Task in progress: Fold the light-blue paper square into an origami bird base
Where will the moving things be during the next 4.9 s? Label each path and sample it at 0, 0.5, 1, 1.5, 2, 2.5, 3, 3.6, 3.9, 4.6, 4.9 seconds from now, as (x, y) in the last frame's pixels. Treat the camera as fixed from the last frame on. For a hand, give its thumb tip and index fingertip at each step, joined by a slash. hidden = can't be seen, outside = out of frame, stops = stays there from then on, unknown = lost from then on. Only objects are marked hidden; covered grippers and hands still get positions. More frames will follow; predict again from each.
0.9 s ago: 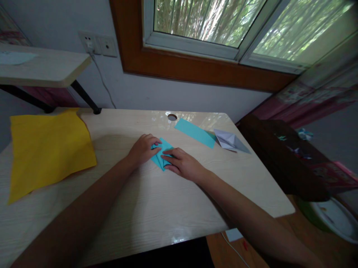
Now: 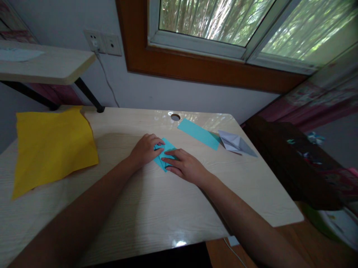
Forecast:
left hand: (162, 148)/(163, 146) (162, 149)/(163, 146) (163, 149)/(164, 146) (164, 149)/(164, 146) (164, 150)/(164, 146) (163, 149)/(164, 146) (162, 150)/(163, 147) (162, 149)/(164, 142) (162, 148)/(163, 141) (155, 162)/(166, 158) (156, 166)/(164, 158)
right hand: (169, 170)/(162, 162) (174, 169)/(167, 165) (173, 170)/(166, 167) (174, 170)/(166, 166) (174, 172)/(167, 170) (174, 172)/(166, 169) (173, 175)/(164, 169) (170, 177)/(162, 166) stops

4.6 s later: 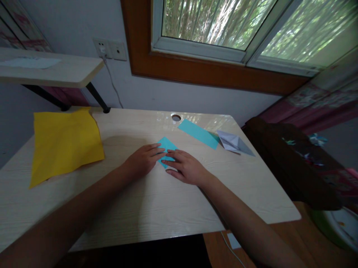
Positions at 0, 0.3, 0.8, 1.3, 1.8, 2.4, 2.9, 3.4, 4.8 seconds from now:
left hand: (156, 159)/(166, 155) (157, 163)/(165, 156) (156, 164)/(165, 157) (155, 164)/(164, 157) (156, 164)/(165, 158) (156, 164)/(164, 158) (155, 164)/(164, 159) (154, 164)/(164, 160) (159, 167)/(165, 159)
right hand: (169, 173)/(163, 163) (169, 173)/(163, 163) (169, 172)/(163, 161) (171, 167)/(165, 159) (171, 163)/(166, 154) (170, 164)/(165, 155) (170, 165)/(164, 155) (170, 166)/(164, 157) (168, 163)/(167, 162)

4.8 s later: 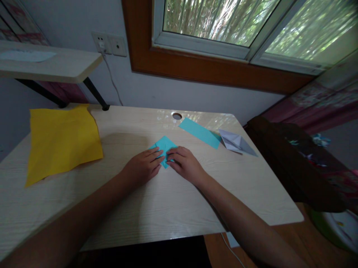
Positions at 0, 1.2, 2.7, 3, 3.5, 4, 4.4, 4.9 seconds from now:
left hand: (159, 166)/(165, 159) (158, 162)/(163, 155) (161, 159)/(168, 152) (160, 160)/(167, 154) (158, 166)/(166, 160) (153, 169)/(164, 166) (155, 172)/(165, 166) (157, 168)/(165, 163)
right hand: (168, 163)/(167, 162) (169, 170)/(163, 166) (173, 161)/(166, 153) stops

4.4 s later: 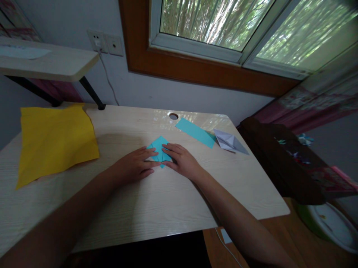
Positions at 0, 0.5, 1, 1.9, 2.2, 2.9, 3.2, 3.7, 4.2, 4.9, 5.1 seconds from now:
folded light-blue paper square: (161, 152) (162, 151) (162, 151) (162, 151) (161, 152) (168, 158) stops
left hand: (152, 171)/(161, 165) (154, 167)/(162, 162) (154, 166)/(164, 161) (153, 167)/(162, 162) (152, 167)/(161, 163) (152, 171)/(165, 170) (152, 171)/(164, 169) (153, 173)/(165, 171) (157, 175)/(170, 171) stops
right hand: (164, 164)/(161, 150) (164, 161)/(163, 151) (165, 160)/(162, 156) (169, 168)/(163, 164) (168, 168)/(162, 164) (172, 157)/(170, 142) (174, 157)/(171, 151) (170, 155)/(170, 150) stops

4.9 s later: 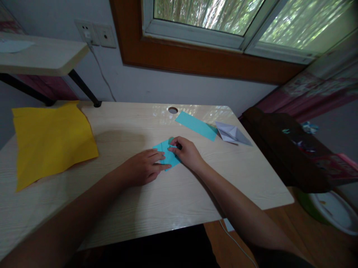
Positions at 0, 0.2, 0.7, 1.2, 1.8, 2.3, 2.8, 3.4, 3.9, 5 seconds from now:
left hand: (159, 172)/(172, 168) (159, 172)/(172, 169) (160, 171)/(171, 166) (161, 171)/(170, 166) (160, 171)/(171, 166) (160, 170)/(170, 163) (160, 170)/(170, 162) (161, 170)/(170, 160) stops
right hand: (170, 148)/(172, 146) (171, 148)/(171, 146) (174, 143)/(174, 139) (174, 144)/(173, 142) (176, 144)/(174, 144) (176, 144)/(174, 146) (176, 143)/(174, 144) (174, 143)/(174, 144) (174, 141)/(176, 141) (175, 148)/(179, 145)

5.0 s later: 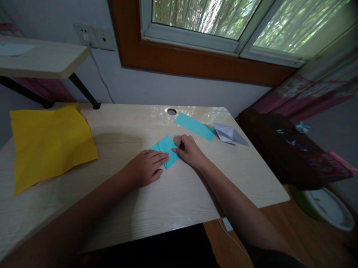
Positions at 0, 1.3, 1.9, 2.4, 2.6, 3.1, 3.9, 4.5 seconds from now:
left hand: (162, 170)/(171, 160) (162, 171)/(171, 165) (159, 175)/(169, 172) (156, 169)/(168, 166) (156, 170)/(167, 169) stops
right hand: (174, 149)/(179, 146) (172, 149)/(166, 145) stops

